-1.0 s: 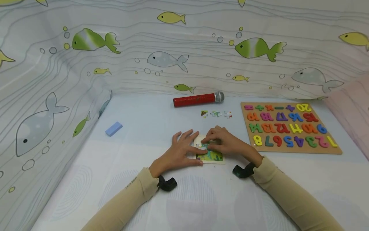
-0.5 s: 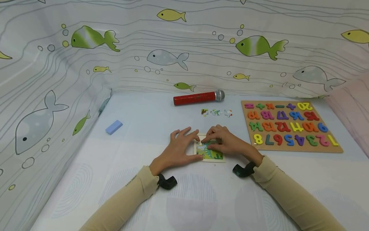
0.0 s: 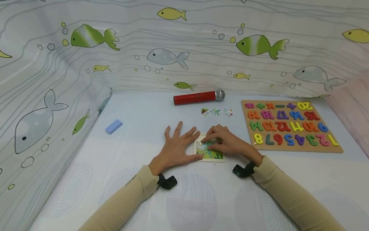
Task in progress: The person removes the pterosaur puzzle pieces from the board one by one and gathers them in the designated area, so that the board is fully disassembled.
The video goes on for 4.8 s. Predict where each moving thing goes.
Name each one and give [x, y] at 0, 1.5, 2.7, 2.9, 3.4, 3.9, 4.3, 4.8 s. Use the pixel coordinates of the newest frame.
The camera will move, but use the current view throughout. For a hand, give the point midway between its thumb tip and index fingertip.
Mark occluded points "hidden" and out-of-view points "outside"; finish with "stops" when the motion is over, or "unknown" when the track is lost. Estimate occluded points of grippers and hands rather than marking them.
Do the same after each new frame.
pale blue-white jigsaw piece: [201, 147] [201, 146] [202, 146] [202, 146] [202, 144] [203, 141] [207, 132] [209, 125]
right hand: [201, 147] [201, 146] [198, 147] [198, 147] [199, 144] [200, 141] [206, 132] [207, 126]

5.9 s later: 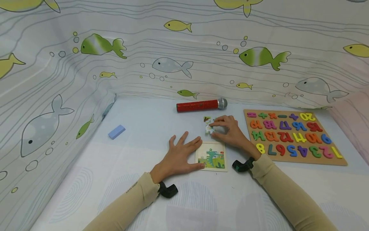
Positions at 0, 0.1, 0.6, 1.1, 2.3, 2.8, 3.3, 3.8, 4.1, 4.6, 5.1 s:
right hand: [208, 131] [208, 130] [208, 130] [208, 131] [209, 130] [208, 130] [209, 128] [215, 143] [212, 151] [209, 153] [209, 152]

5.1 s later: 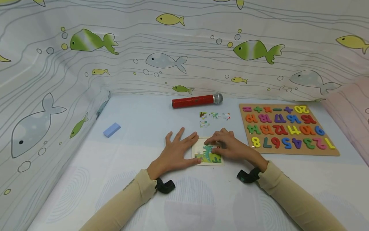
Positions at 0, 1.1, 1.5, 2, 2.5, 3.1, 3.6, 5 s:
teal dinosaur-body jigsaw piece: [208, 150] [207, 150] [207, 150] [207, 149] [207, 149] [207, 148] [208, 144] [216, 129]
right hand: [205, 148] [205, 148] [204, 150] [203, 150] [203, 150] [203, 148] [205, 144] [214, 129]

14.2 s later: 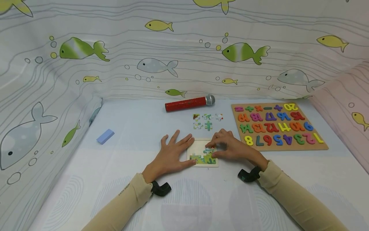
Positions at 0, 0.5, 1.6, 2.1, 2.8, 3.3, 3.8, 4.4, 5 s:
jigsaw piece with teal tail and red spot: [210, 151] [209, 151] [210, 146] [214, 141] [220, 131] [219, 129] [218, 128] stops
right hand: [205, 153] [205, 152] [207, 148] [211, 142] [217, 133] [217, 130] [216, 128] stops

